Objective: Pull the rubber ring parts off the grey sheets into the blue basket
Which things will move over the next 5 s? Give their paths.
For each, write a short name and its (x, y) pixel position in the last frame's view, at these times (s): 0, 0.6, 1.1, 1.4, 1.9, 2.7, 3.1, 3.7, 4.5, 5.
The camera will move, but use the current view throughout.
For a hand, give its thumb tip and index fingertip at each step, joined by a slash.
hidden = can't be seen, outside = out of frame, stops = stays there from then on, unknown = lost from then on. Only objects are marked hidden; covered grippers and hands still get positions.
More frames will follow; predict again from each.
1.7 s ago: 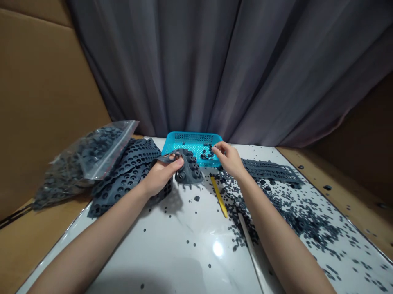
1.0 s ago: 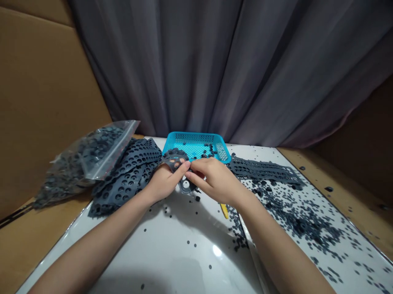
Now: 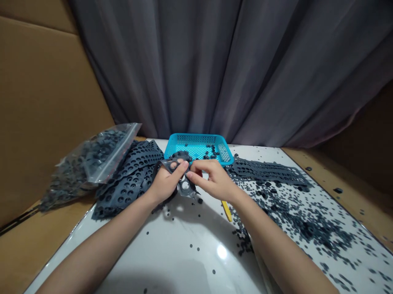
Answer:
grey perforated rubber sheet: (181, 173) (183, 173) (172, 159) (183, 164) (182, 171) (187, 171) (189, 185) (185, 206) stops
left hand: (190, 162)/(181, 175) (190, 162)/(181, 175) (171, 149)/(166, 164) (179, 156)/(178, 171) (191, 166)/(183, 180) (188, 170)/(181, 182) (199, 204)/(191, 211) (198, 220)/(190, 230) (193, 219)/(189, 227) (197, 230)/(200, 223)
right hand: (188, 175)/(200, 181) (192, 169)/(202, 183) (223, 142)/(222, 152) (211, 154)/(212, 153) (188, 175)/(201, 184) (215, 151)/(216, 148) (205, 171)/(202, 171) (201, 231)/(207, 224) (205, 225)/(210, 238) (198, 237)/(206, 242)

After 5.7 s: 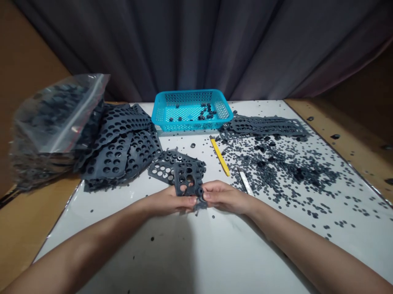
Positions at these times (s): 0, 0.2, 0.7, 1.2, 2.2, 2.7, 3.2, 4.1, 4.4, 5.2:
long white stick: (247, 185) (247, 185) (247, 185) (247, 185) (247, 185) (247, 185) (247, 185) (247, 185) (247, 185) (268, 213)
left hand: (198, 201)/(191, 206) (195, 201)/(190, 202) (193, 198)/(195, 191) (196, 185)/(192, 195) (198, 192)/(203, 190) (191, 185)/(192, 191) (190, 189)/(192, 185) (190, 197)/(196, 190) (190, 193)/(194, 185) (194, 184)/(195, 188)
right hand: (205, 196)/(213, 202) (208, 194)/(219, 202) (202, 188)/(203, 200) (198, 190)/(197, 199) (198, 187)/(205, 195) (206, 178)/(214, 190) (215, 106)/(216, 112) (194, 198)/(209, 194) (190, 198)/(205, 196) (257, 190)/(257, 198)

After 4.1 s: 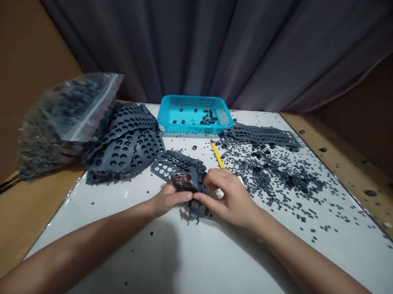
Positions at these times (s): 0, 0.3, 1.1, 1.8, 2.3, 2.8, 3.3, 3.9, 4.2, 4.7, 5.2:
long white stick: (245, 188) (245, 188) (262, 212) (269, 183) (248, 210) (246, 206) (245, 209) (259, 209) (241, 192) (238, 178) (238, 178)
left hand: (192, 193)/(197, 188) (191, 190)/(195, 184) (195, 183)/(196, 187) (197, 184)/(198, 187) (196, 180)/(195, 194) (195, 179)/(193, 194) (196, 180)/(194, 194) (193, 181)/(191, 190) (195, 183)/(194, 186) (196, 185)/(193, 188) (195, 181)/(197, 184)
right hand: (196, 194)/(210, 192) (193, 194)/(206, 192) (253, 192)/(252, 199) (227, 180)/(228, 176) (211, 197)/(214, 196) (210, 193)/(214, 195) (210, 196)/(213, 195) (231, 180)/(230, 180) (241, 170)/(233, 171) (195, 194)/(206, 193) (205, 176)/(208, 180)

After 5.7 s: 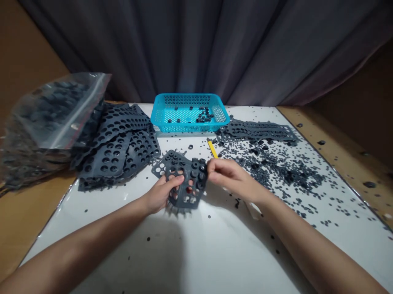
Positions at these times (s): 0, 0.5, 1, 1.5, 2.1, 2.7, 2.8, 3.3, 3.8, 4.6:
grey perforated rubber sheet: (184, 180) (182, 181) (179, 175) (175, 181) (180, 182) (178, 182) (176, 181) (177, 178) (185, 184) (176, 180)
left hand: (187, 175)/(189, 182) (188, 197)/(191, 198) (196, 191)/(191, 199) (181, 200)/(181, 201) (192, 187)/(190, 202) (195, 198)/(196, 202) (194, 194)/(190, 203) (181, 176)/(183, 183) (188, 182)/(192, 187) (187, 176)/(188, 181)
right hand: (206, 176)/(215, 182) (194, 193)/(204, 194) (197, 186)/(206, 194) (218, 173)/(228, 186) (206, 115)/(206, 112) (190, 193)/(204, 195) (189, 193)/(205, 198) (211, 142)/(216, 155) (197, 132)/(199, 128) (188, 184)/(197, 191)

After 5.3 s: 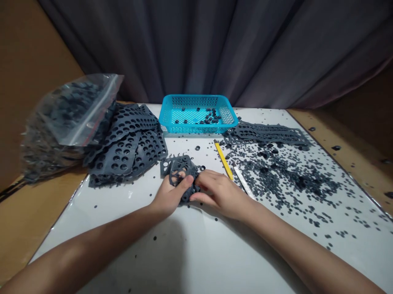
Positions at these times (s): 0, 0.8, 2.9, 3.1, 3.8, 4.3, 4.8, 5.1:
grey perforated rubber sheet: (182, 177) (184, 176) (185, 178) (187, 181) (194, 184) (195, 193) (194, 191) (196, 195)
left hand: (192, 175)/(185, 185) (189, 166)/(186, 175) (188, 180)/(189, 181) (195, 188)/(195, 188) (201, 209)/(211, 206) (201, 186)/(201, 199) (203, 191)/(202, 201) (205, 191)/(197, 205)
right hand: (190, 198)/(204, 195) (205, 176)/(210, 184) (218, 144)/(223, 157) (215, 113)/(215, 118) (219, 188)/(223, 193) (216, 196)/(224, 198) (210, 199)/(221, 208) (214, 198)/(224, 208)

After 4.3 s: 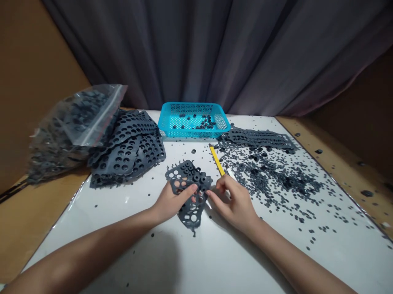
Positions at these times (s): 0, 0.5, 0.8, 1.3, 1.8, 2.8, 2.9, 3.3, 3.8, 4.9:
grey perforated rubber sheet: (190, 191) (189, 190) (191, 193) (192, 195) (189, 188) (193, 192) (193, 193) (193, 193) (194, 199) (195, 194)
left hand: (196, 185)/(195, 197) (198, 189)/(197, 199) (199, 189)/(192, 203) (197, 194)/(190, 206) (193, 186)/(196, 188) (201, 196)/(202, 207) (201, 197)/(202, 208) (200, 195)/(201, 202) (201, 185)/(199, 195) (203, 193)/(203, 199)
right hand: (209, 193)/(216, 195) (204, 197)/(214, 205) (207, 194)/(216, 205) (215, 189)/(225, 200) (220, 189)/(225, 197) (207, 192)/(209, 198) (207, 193)/(209, 200) (203, 192)/(212, 201) (204, 188)/(210, 198) (206, 194)/(211, 196)

